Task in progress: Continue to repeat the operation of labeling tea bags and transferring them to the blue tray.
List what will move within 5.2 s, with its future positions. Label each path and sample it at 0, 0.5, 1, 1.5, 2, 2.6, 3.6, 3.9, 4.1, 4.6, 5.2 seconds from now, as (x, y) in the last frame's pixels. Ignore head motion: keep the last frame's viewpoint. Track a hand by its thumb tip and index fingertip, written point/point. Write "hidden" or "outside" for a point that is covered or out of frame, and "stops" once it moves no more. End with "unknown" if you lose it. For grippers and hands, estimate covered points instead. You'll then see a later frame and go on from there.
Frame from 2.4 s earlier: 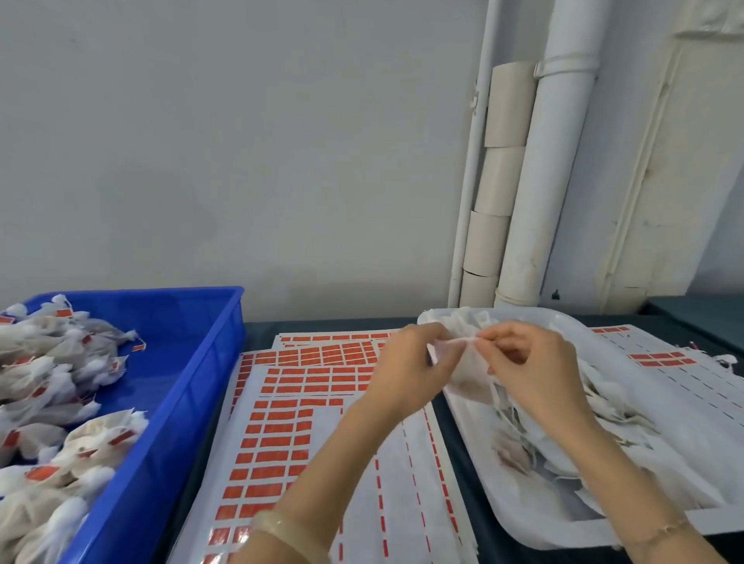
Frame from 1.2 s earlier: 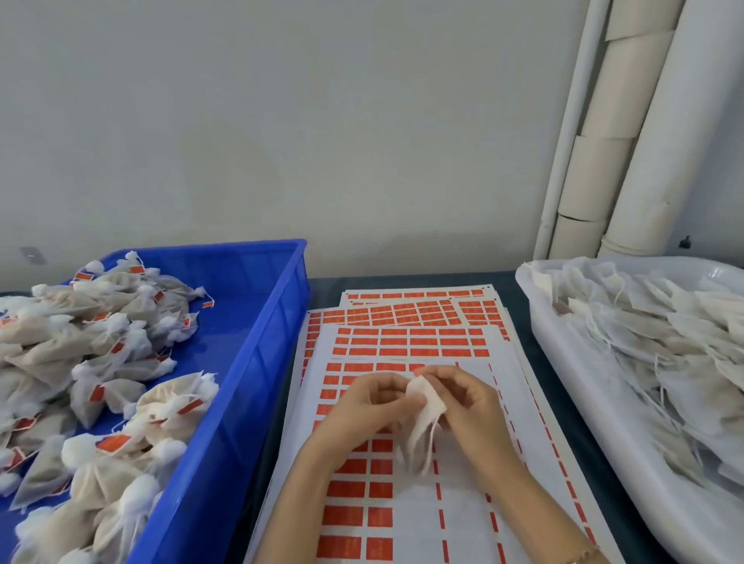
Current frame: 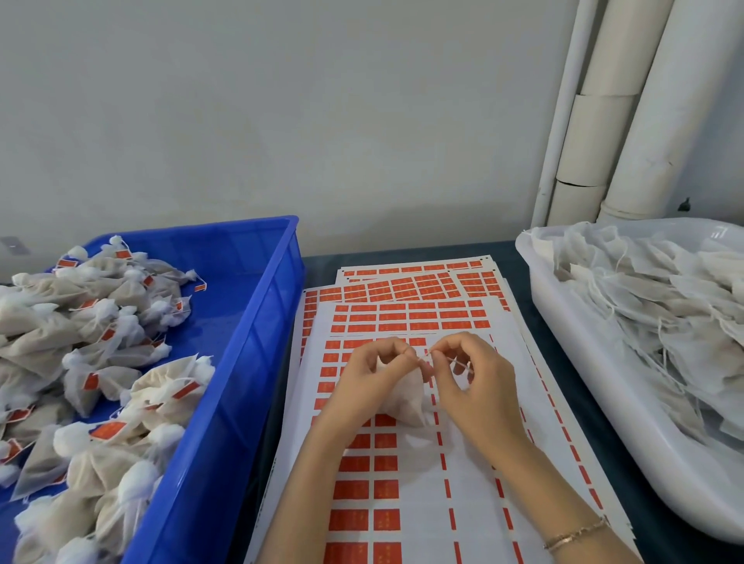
white drawstring tea bag: (407, 398) (410, 397) (427, 383) (391, 343) (398, 345) (395, 343) (409, 372) (406, 375) (416, 380) (416, 377) (406, 389)
left hand: (420, 350)/(428, 369) (418, 347)/(426, 359) (429, 366)/(453, 376) (391, 327)/(409, 315) (403, 356)/(407, 338) (396, 332)/(406, 324) (407, 348)/(416, 347) (403, 350)/(404, 344) (405, 354)/(425, 355) (416, 356)/(421, 352) (405, 336)/(417, 341)
right hand: (427, 354)/(431, 349) (458, 335)/(457, 338) (497, 308)/(481, 301) (456, 342)/(457, 344) (416, 369)/(415, 372) (416, 352)/(414, 348) (430, 346)/(442, 334) (426, 360)/(424, 354) (431, 364)/(427, 352) (423, 370)/(428, 347) (407, 372)/(412, 361)

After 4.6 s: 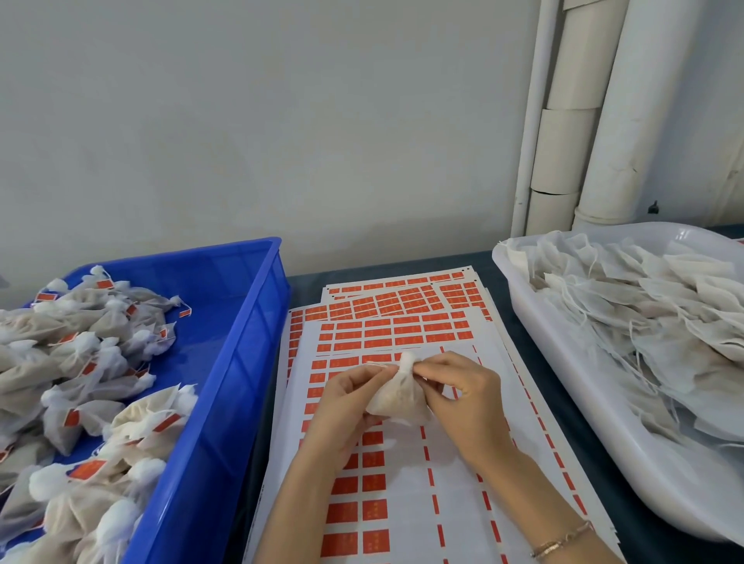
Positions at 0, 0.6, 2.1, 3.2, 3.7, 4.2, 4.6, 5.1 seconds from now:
white drawstring tea bag: (400, 393) (390, 406) (386, 409) (365, 355) (365, 361) (359, 356) (367, 355) (373, 356)
left hand: (398, 372)/(403, 368) (387, 353)/(400, 357) (401, 372)/(404, 376) (365, 320)/(366, 305) (396, 369)/(393, 350) (413, 373)/(398, 352) (418, 372)/(403, 351) (415, 366)/(407, 353)
right hand: (406, 386)/(410, 363) (390, 388)/(395, 377) (440, 364)/(445, 363) (404, 386)/(404, 357) (407, 378)/(407, 347) (410, 359)/(412, 368) (417, 359)/(416, 366) (421, 359)/(419, 363)

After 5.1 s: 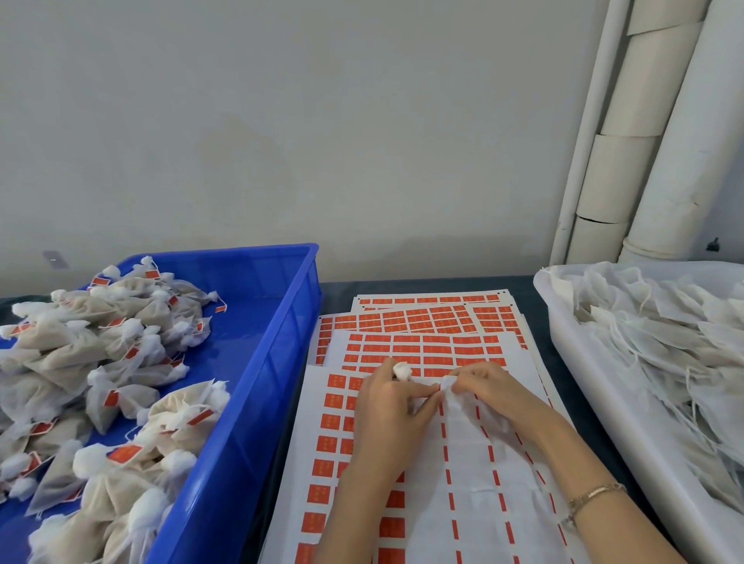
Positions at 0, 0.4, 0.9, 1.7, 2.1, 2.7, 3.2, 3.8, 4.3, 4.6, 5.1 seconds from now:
white drawstring tea bag: (402, 373) (408, 375) (405, 375) (391, 369) (394, 370) (356, 376) (396, 396) (397, 392) (434, 410) (439, 404) (424, 398)
small red label sticker: hidden hidden hidden (433, 387) (434, 388) (388, 359) (424, 348) (445, 384) (488, 379) (471, 391) (463, 398)
left hand: (444, 388)/(437, 374) (448, 395)/(441, 374) (444, 391)/(438, 378) (439, 386)/(430, 379) (445, 390)/(433, 380) (387, 352)/(381, 353) (406, 358)/(412, 342) (432, 374)/(429, 373) (479, 406)/(478, 407) (478, 397)/(479, 396) (460, 385)/(458, 386)
right hand: (450, 381)/(447, 385) (452, 380)/(456, 392) (447, 379)/(450, 385) (447, 380)/(445, 386) (445, 381)/(444, 387) (436, 387)/(436, 369) (432, 369)/(439, 346) (459, 380)/(468, 372) (481, 359)/(491, 357) (459, 376)/(464, 376) (455, 380)/(460, 377)

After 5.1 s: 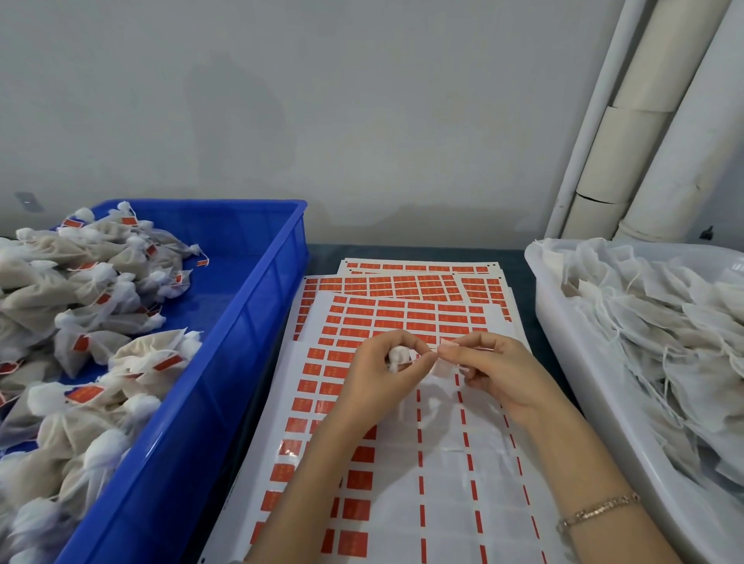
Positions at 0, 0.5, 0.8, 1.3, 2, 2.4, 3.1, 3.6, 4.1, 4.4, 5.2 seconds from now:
white drawstring tea bag: (402, 361) (397, 357) (392, 355) (391, 355) (389, 359) (382, 387) (382, 385) (398, 369) (382, 375) (272, 356) (104, 398)
small red label sticker: (439, 357) (442, 354) (437, 346) (436, 348) (435, 349) (424, 347) (427, 348) (435, 350) hidden hidden hidden
left hand: (439, 350)/(437, 350) (434, 344)/(437, 348) (429, 342)/(428, 348) (428, 341)/(426, 351) (426, 338)/(426, 355) (413, 334)/(403, 352) (412, 331)/(411, 347) (434, 349)/(434, 352) (399, 363)/(384, 345) (269, 352)/(266, 338) (52, 363)/(105, 317)
right hand: (435, 345)/(441, 343) (430, 342)/(424, 333) (445, 333)/(436, 322) (436, 342)/(437, 325) (438, 342)/(437, 333) (429, 350)/(429, 335) (433, 336)/(429, 321) (433, 341)/(433, 337) (385, 375)/(380, 350) (256, 359)/(250, 358) (140, 384)/(119, 357)

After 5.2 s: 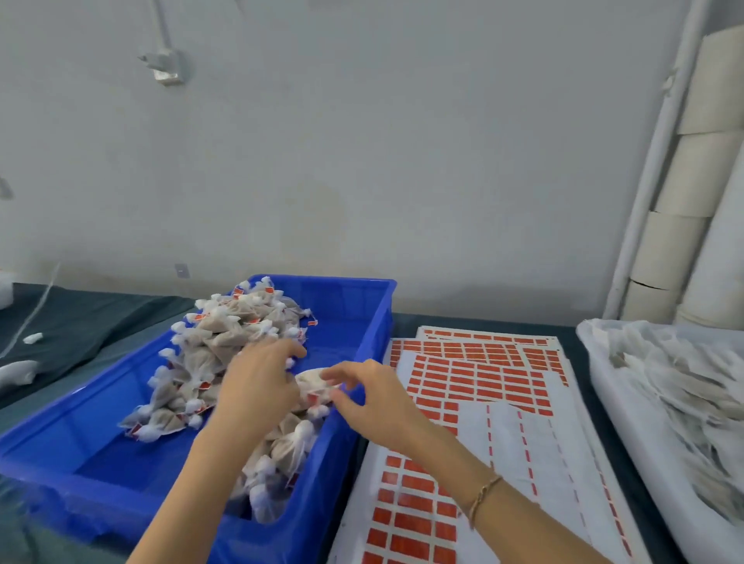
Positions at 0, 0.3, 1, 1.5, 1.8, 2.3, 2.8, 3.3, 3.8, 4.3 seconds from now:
white drawstring tea bag: hidden hidden hidden (704, 478) (703, 462) (572, 408) (482, 433) (478, 443) (477, 445) (483, 444)
left hand: (284, 374)/(306, 351) (497, 374)/(506, 362) (686, 444)/(681, 438) (684, 447)/(669, 423) (701, 413)/(684, 412) (576, 381)/(570, 371) (488, 406)/(503, 400) (488, 407)/(482, 410) (494, 405)/(500, 411) (501, 421)/(514, 445)
right hand: (329, 391)/(317, 375) (484, 407)/(475, 390) (702, 466)/(725, 475) (693, 465)/(688, 447) (694, 435)/(699, 437) (574, 389)/(567, 376) (491, 406)/(503, 399) (495, 418)/(492, 411) (495, 413)/(498, 413) (542, 391)/(540, 394)

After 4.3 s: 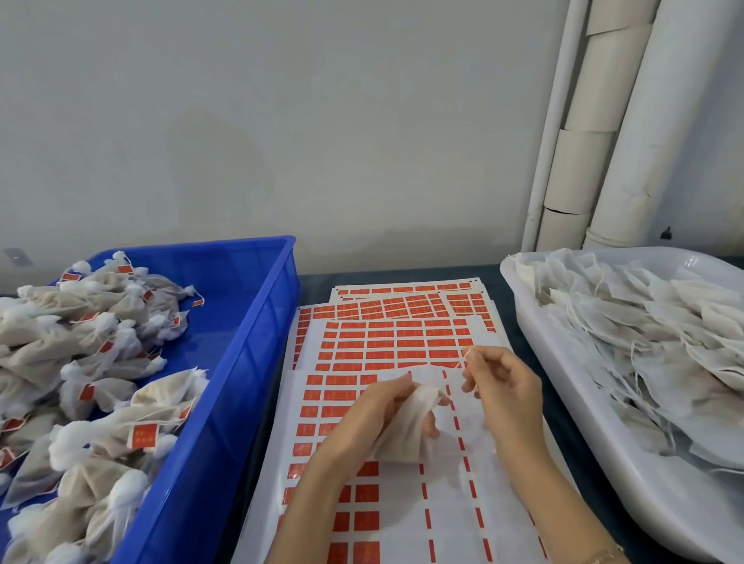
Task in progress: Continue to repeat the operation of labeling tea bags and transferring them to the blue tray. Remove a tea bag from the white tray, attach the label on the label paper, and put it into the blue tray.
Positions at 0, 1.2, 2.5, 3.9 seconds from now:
white drawstring tea bag: (407, 426) (394, 370) (409, 391) (413, 415)
left hand: (426, 393)/(442, 417) (413, 375)/(408, 366) (404, 367)/(415, 381) (413, 372)/(422, 372)
right hand: (469, 349)/(467, 354) (427, 391)/(429, 396) (421, 376)/(437, 357) (405, 398)/(417, 376)

